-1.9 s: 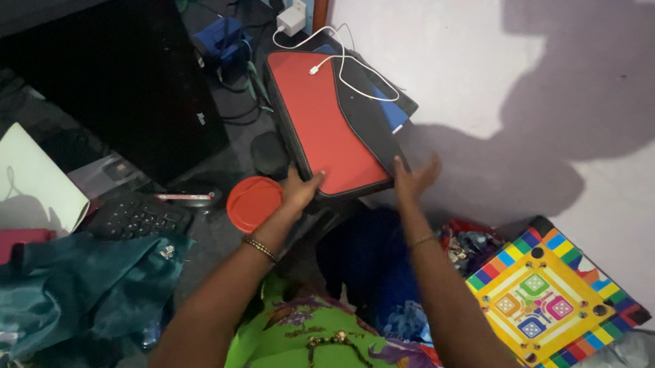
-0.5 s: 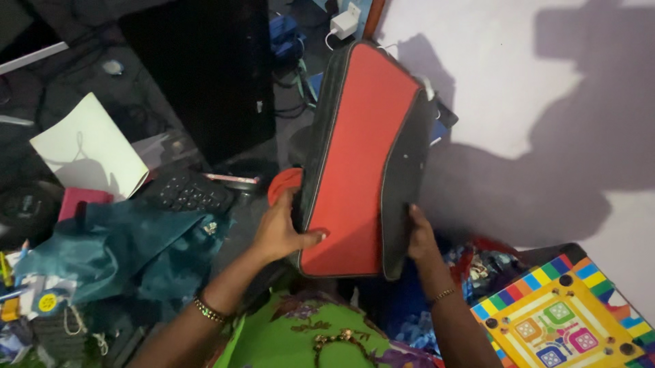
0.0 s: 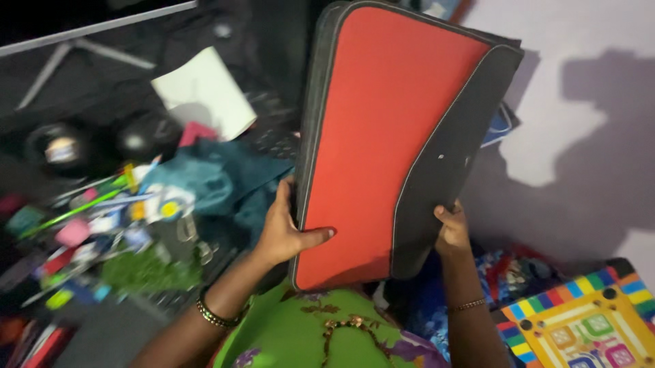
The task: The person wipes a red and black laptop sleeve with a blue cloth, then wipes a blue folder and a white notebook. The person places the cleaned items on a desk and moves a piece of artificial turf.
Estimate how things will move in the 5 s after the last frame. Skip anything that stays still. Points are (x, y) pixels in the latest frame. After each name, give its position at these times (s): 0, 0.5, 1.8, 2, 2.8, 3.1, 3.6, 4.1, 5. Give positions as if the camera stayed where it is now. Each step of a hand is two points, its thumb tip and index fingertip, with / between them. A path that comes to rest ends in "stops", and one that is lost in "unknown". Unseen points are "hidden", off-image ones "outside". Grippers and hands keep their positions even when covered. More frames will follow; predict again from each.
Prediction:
red and black laptop sleeve: (394, 143) (150, 178) outside outside outside outside outside outside outside
blue cloth: (225, 184) (225, 184) (225, 184) (225, 184) (244, 177) (220, 190) outside outside outside
left hand: (331, 231)/(306, 176) (101, 290)/(54, 243) outside outside outside outside outside outside outside
right hand: (436, 206)/(433, 188) (237, 208)/(240, 185) (77, 277)/(70, 233) (127, 239)/(106, 199) (219, 208)/(212, 163) (203, 189)/(206, 177) outside outside outside

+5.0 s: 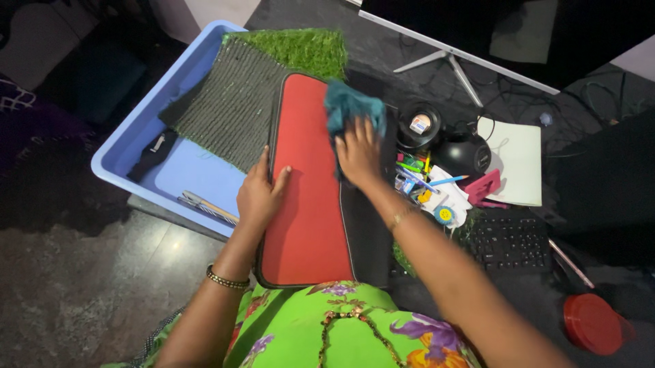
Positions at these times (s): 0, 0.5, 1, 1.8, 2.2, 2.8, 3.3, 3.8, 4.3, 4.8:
red and black laptop sleeve: (327, 182) (332, 179) (330, 183) (332, 181) (336, 184) (337, 181) (334, 181) (333, 179) (336, 181) (345, 179)
blue cloth: (353, 114) (377, 116) (326, 102) (320, 200) (347, 167) (316, 186) (351, 188) (348, 160) (362, 128) (393, 136)
left hand: (288, 169)/(264, 146) (291, 169)/(264, 145) (286, 169)/(265, 148) (280, 165)/(268, 149) (290, 169)/(271, 148) (288, 170)/(274, 143) (300, 175)/(270, 141) (300, 173)/(273, 138) (304, 176)/(279, 140) (311, 179)/(284, 143)
right hand: (337, 139)/(348, 121) (359, 137)/(370, 129) (306, 138)/(307, 119) (316, 242)/(313, 225) (335, 206)/(337, 192) (313, 231)/(311, 215) (342, 225)/(338, 216) (328, 200)/(335, 184) (349, 161)/(348, 151) (380, 162)/(380, 155)

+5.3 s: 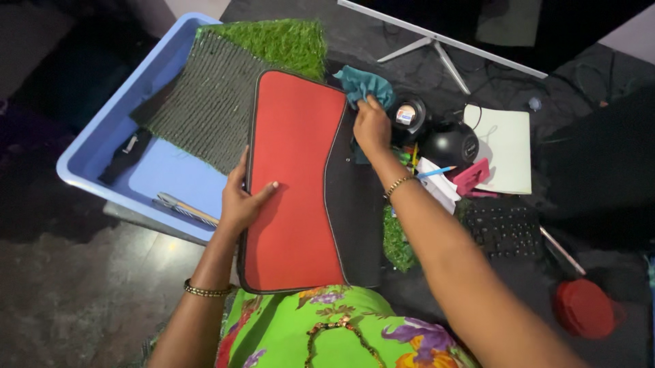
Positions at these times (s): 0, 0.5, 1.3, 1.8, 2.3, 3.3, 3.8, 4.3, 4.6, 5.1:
red and black laptop sleeve: (314, 184) (304, 182) (306, 182) (307, 182) (304, 182) (300, 180) (298, 181) stops
blue cloth: (365, 90) (348, 89) (321, 118) (377, 115) (354, 128) (361, 149) (351, 163) (321, 168) (296, 155) (339, 94)
left hand: (277, 186)/(248, 148) (267, 185)/(240, 146) (270, 181)/(244, 146) (272, 182)/(244, 144) (268, 184)/(241, 147) (262, 183)/(235, 146) stops
right hand: (362, 108)/(359, 99) (342, 114)/(339, 104) (309, 162)/(314, 145) (355, 138)/(365, 125) (327, 160)/(337, 145) (345, 183)/(353, 169) (337, 193)/(344, 178) (314, 203)/(316, 191) (289, 203)/(290, 183) (317, 119)/(328, 103)

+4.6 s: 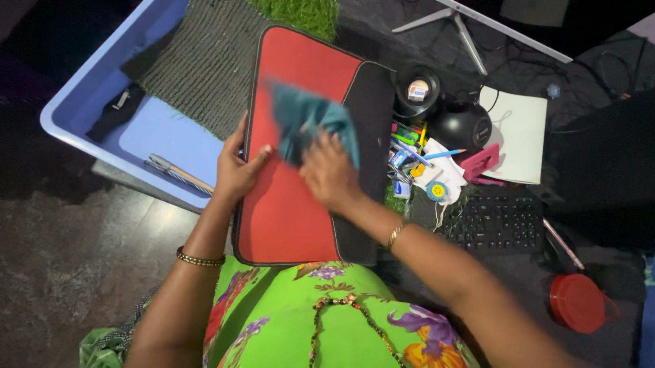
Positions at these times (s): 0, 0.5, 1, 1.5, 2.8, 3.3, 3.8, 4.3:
blue cloth: (312, 123) (360, 59) (340, 59) (351, 64) (263, 127) (266, 135) (257, 190) (285, 112)
left hand: (271, 148)/(246, 113) (274, 153)/(246, 113) (276, 154)/(248, 113) (278, 154)/(252, 117) (203, 137)/(223, 120) (203, 129)/(226, 112) (222, 125)/(245, 118) (254, 161)/(250, 143)
right hand: (303, 173)/(305, 152) (335, 85)/(348, 68) (316, 33)/(331, 36) (329, 32)/(339, 43) (232, 182)/(242, 170) (235, 191)/(248, 179) (241, 243)/(241, 232) (294, 143)/(288, 128)

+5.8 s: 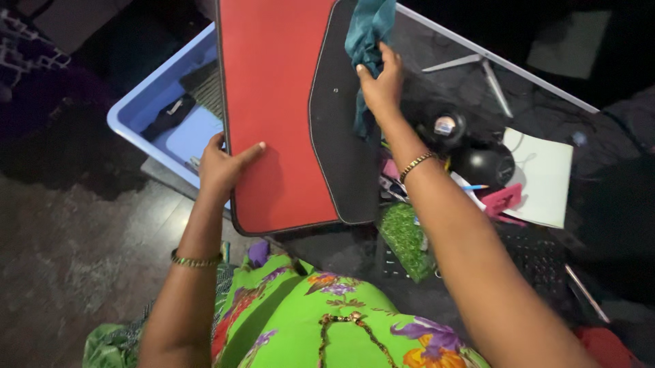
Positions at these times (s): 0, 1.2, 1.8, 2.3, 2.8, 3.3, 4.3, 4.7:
red and black laptop sleeve: (305, 107) (296, 132) (307, 139) (332, 139) (340, 140) (345, 146) (400, 121) (389, 104)
blue cloth: (369, 49) (284, 183) (286, 215) (329, 182) (313, 183) (419, 194) (513, 161) (474, 100)
left hand: (261, 147)/(236, 137) (248, 151)/(227, 137) (265, 156)/(248, 147) (299, 153)/(277, 139) (308, 158)/(281, 140) (314, 161)/(289, 150) (333, 136)/(335, 129) (350, 109)/(358, 115)
right hand: (360, 70)/(378, 46) (293, 227)/(282, 219) (312, 235)/(303, 231) (338, 221)/(334, 210) (331, 227)/(329, 217) (437, 216)/(437, 207) (475, 173)/(480, 141) (434, 165)/(454, 147)

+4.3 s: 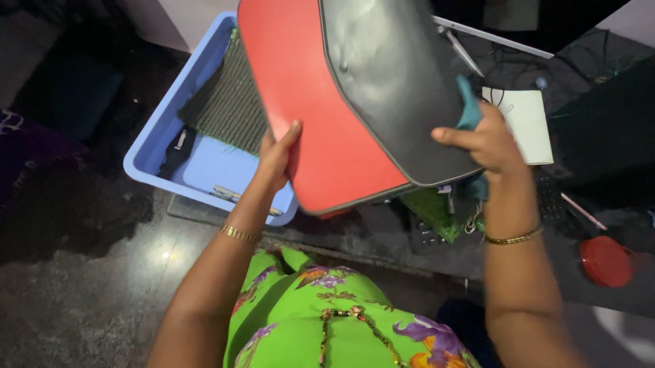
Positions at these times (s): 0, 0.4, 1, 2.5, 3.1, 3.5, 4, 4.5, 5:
red and black laptop sleeve: (358, 97) (344, 82) (248, 60) (265, 151) (267, 152) (270, 156) (276, 159) (266, 161) (270, 154)
blue cloth: (471, 118) (417, 62) (331, 62) (264, 185) (265, 192) (258, 126) (260, 88) (278, 69) (229, 147)
left hand: (296, 124)/(298, 117) (311, 94)/(321, 99) (312, 117)/(314, 119) (216, 179)/(227, 169) (217, 176)/(213, 166) (220, 175)/(216, 166) (222, 173)/(221, 166) (219, 174)/(219, 167) (198, 168)/(219, 159)
right hand: (436, 136)/(437, 103) (391, 134)/(407, 113) (353, 144)/(348, 117) (287, 243)/(283, 200) (289, 212)/(262, 198) (268, 152)/(260, 135) (257, 118)/(250, 93) (262, 92)/(265, 72) (244, 181)/(233, 158)

